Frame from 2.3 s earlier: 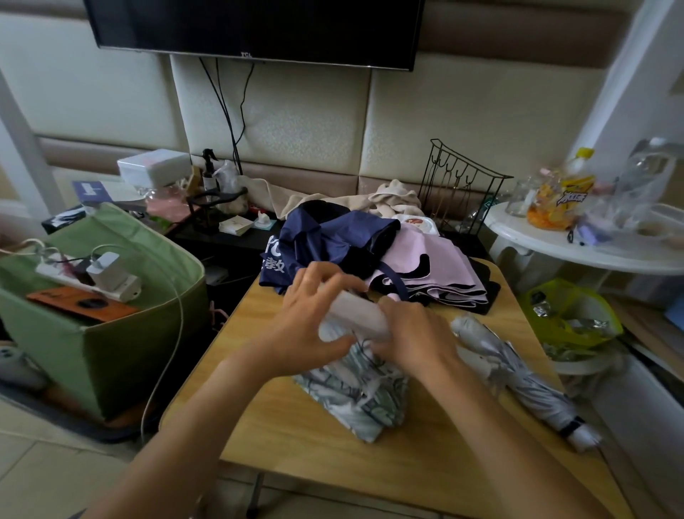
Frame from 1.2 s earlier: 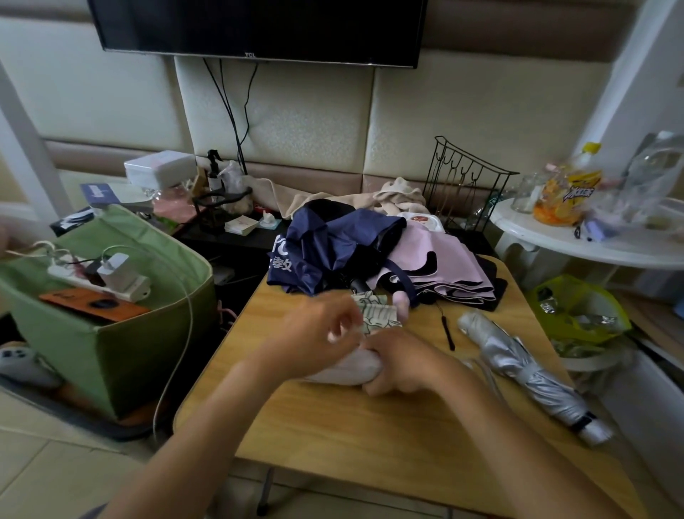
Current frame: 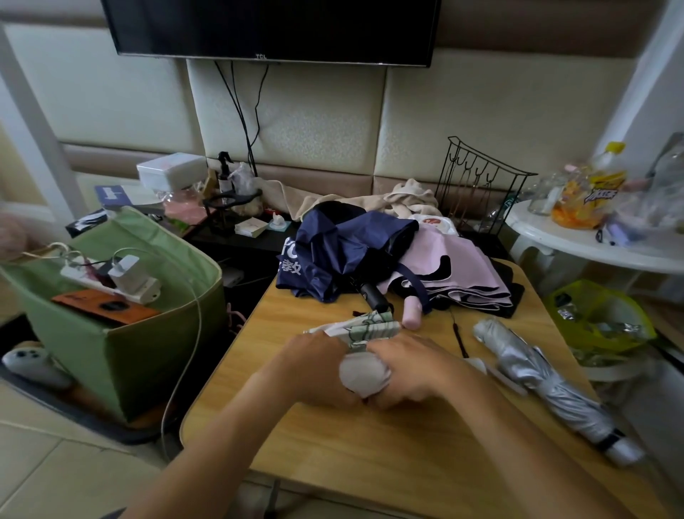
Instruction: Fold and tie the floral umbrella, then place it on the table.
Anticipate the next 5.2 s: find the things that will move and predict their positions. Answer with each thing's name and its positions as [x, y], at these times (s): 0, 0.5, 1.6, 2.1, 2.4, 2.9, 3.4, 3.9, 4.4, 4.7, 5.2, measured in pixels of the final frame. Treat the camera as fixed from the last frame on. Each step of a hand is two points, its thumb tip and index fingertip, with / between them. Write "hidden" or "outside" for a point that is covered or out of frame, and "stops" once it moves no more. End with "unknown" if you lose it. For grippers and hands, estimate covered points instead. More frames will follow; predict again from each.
white floral umbrella: [363, 362] [372, 357] [365, 347] [380, 354] [372, 353] [381, 353] [370, 349] [381, 354] [368, 355] [380, 361] [370, 354]
left hand: [363, 392]/[353, 349] [377, 375]/[353, 340] [360, 356]/[342, 348] [363, 377]/[360, 343] [376, 371]/[355, 346] [375, 373]/[359, 341] [361, 366]/[349, 351] [355, 360]/[354, 341] [348, 379]/[344, 359] [361, 366]/[358, 335] [354, 377]/[362, 333]
right hand: [369, 405]/[371, 368] [368, 383]/[372, 345] [390, 341]/[374, 334] [376, 388]/[394, 355] [378, 372]/[372, 321] [387, 377]/[399, 349] [405, 345]/[388, 335] [387, 372]/[398, 352] [402, 353]/[394, 345] [383, 387]/[395, 353] [378, 369]/[389, 346]

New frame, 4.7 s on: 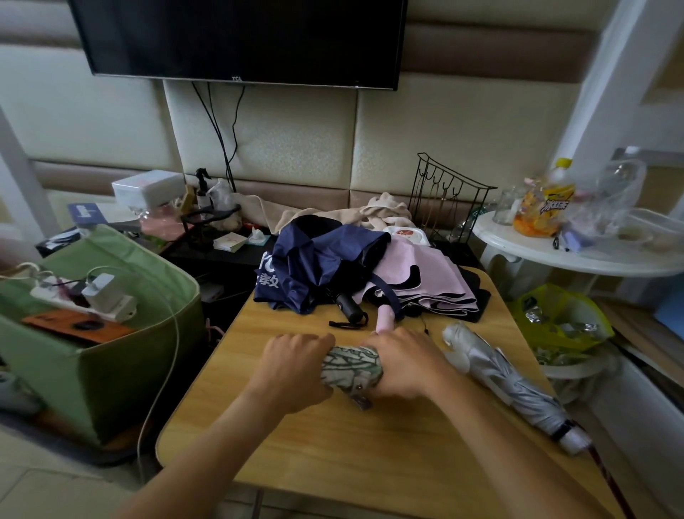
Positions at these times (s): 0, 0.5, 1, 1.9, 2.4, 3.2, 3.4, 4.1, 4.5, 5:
white floral umbrella: [353, 368] [343, 362] [344, 339] [333, 309] [334, 305] [357, 387] [357, 385] [334, 378] stops
left hand: [335, 373]/[331, 344] [327, 384]/[335, 342] [333, 371]/[327, 347] [322, 343]/[310, 317] [321, 340]/[315, 315] [314, 392]/[346, 354] [317, 392]/[346, 353] [309, 395]/[323, 371] [308, 393]/[321, 374] [309, 404]/[319, 382]
right hand: [356, 392]/[368, 360] [350, 375]/[362, 353] [368, 357]/[369, 299] [347, 328]/[350, 338] [333, 356]/[336, 360] [357, 343]/[349, 319] [342, 333]/[343, 331] [331, 364]/[330, 360] [334, 371]/[344, 373] [341, 374]/[345, 379]

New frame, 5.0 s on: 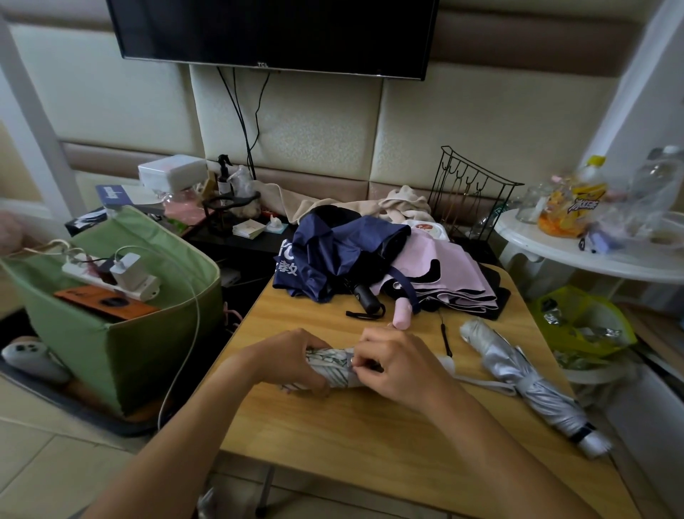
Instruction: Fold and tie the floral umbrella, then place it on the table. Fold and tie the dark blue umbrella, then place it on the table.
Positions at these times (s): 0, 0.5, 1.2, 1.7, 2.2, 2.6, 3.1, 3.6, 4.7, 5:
white floral umbrella: [347, 368] [347, 369] [348, 366] [360, 343] [458, 328] [526, 335] [526, 346] [530, 342] [514, 342] [514, 342]
dark blue umbrella: [339, 255] [339, 255] [339, 255] [339, 255] [339, 255] [339, 255] [339, 255] [344, 254] [315, 293] [315, 299]
silver folded umbrella: [533, 385] [533, 385] [533, 385] [533, 385] [543, 391] [550, 395] [537, 370] [547, 379] [525, 375] [525, 375]
left hand: [326, 390]/[336, 369] [326, 391]/[336, 367] [322, 388]/[340, 355] [342, 360]/[345, 320] [428, 340]/[424, 297] [481, 364]/[521, 326] [510, 376]/[503, 324] [396, 296]/[394, 281] [362, 320]/[369, 321] [304, 338]/[308, 312]
right hand: [359, 362]/[363, 367] [352, 363]/[355, 367] [355, 397]/[363, 361] [374, 375]/[387, 349] [466, 347]/[461, 302] [508, 366]/[539, 318] [517, 383]/[509, 317] [482, 332]/[480, 335] [374, 331]/[369, 305] [386, 359]/[368, 321]

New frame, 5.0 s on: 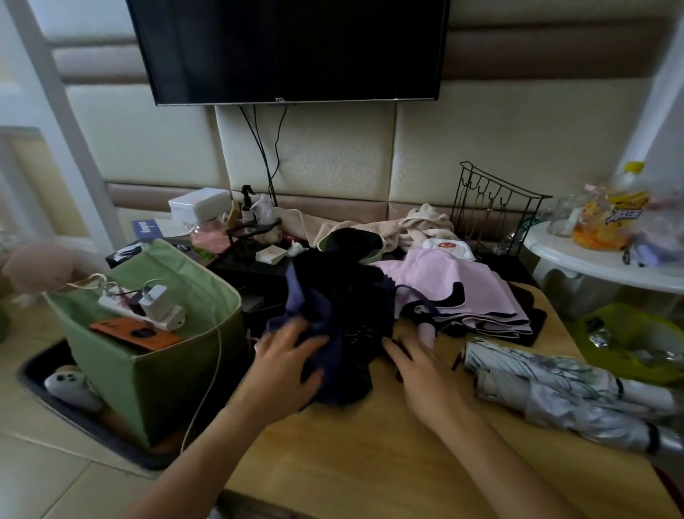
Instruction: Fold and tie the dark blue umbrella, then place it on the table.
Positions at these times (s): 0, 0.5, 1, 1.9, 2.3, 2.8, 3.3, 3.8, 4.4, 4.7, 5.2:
dark blue umbrella: [333, 326] [334, 330] [348, 338] [355, 330] [356, 335] [357, 341] [357, 333] [361, 332] [360, 333] [354, 334] [352, 336]
left hand: [321, 369]/[325, 341] [262, 316]/[260, 308] [311, 350]/[306, 343] [315, 370]/[314, 371] [307, 393]/[300, 395] [323, 375]/[314, 370] [297, 384]/[316, 377] [312, 353]/[329, 332] [307, 370]/[318, 321] [306, 349]/[292, 307] [301, 342]/[307, 331]
right hand: [410, 390]/[389, 349] [388, 342]/[390, 322] [406, 338]/[404, 320] [366, 422]/[367, 411] [386, 417]/[393, 410] [364, 418]/[385, 412] [374, 383]/[370, 383] [362, 407]/[350, 408] [360, 430]/[372, 383] [393, 378]/[394, 370] [391, 362]/[396, 364]

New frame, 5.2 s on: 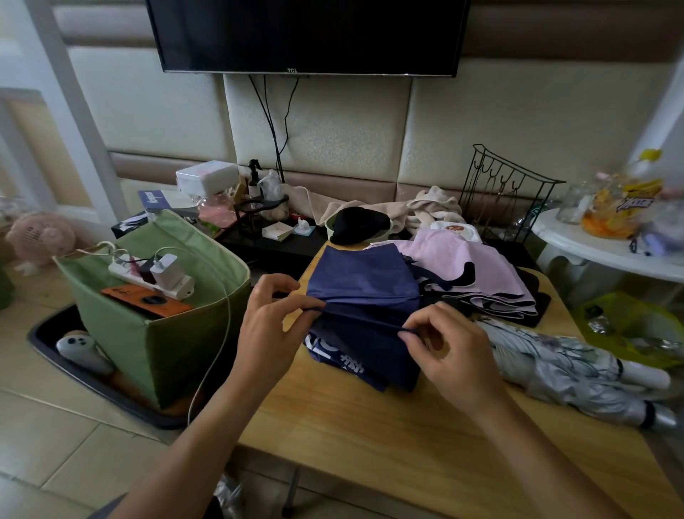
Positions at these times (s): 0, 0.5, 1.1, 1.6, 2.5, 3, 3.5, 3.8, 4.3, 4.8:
dark blue umbrella: [363, 308] [363, 312] [363, 317] [362, 315] [363, 322] [364, 322] [366, 321] stops
left hand: [315, 311]/[321, 301] [295, 316]/[322, 379] [318, 354]/[306, 357] [312, 341]/[316, 334] [311, 362]/[302, 361] [304, 353]/[308, 350] [312, 359]/[305, 363] [322, 351]/[324, 338] [307, 358]/[310, 363] [322, 348]/[329, 345]
right hand: [404, 332]/[410, 333] [389, 376]/[394, 374] [386, 413]/[394, 406] [380, 396]/[395, 397] [386, 414]/[383, 410] [387, 416]/[394, 415] [387, 419]/[395, 418] [387, 421]/[394, 419] [391, 410]/[398, 410] [387, 419]/[393, 420]

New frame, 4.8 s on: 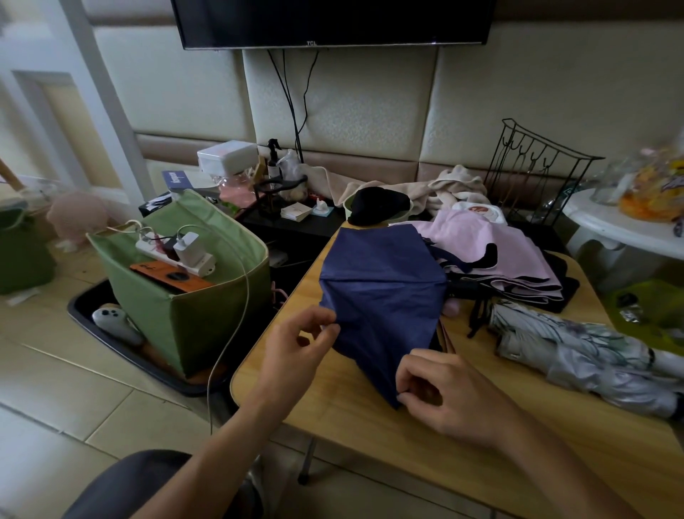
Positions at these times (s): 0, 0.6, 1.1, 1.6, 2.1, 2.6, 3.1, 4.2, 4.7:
dark blue umbrella: [383, 296] [380, 298] [380, 299] [380, 295] [374, 287] [375, 277] [375, 286] [378, 278] [372, 285]
left hand: [335, 326]/[342, 323] [327, 331]/[324, 344] [327, 341]/[316, 349] [333, 336]/[330, 338] [335, 304]/[358, 322] [335, 285]/[356, 314] [322, 284]/[355, 314] [316, 257]/[321, 257] [322, 294]/[334, 301]
right hand: [398, 397]/[405, 398] [408, 396]/[416, 395] [405, 407]/[415, 401] [344, 386]/[357, 333] [402, 280]/[408, 279] [372, 315]/[386, 263] [379, 301]/[395, 274] [387, 336]/[387, 308] [378, 335]/[387, 292]

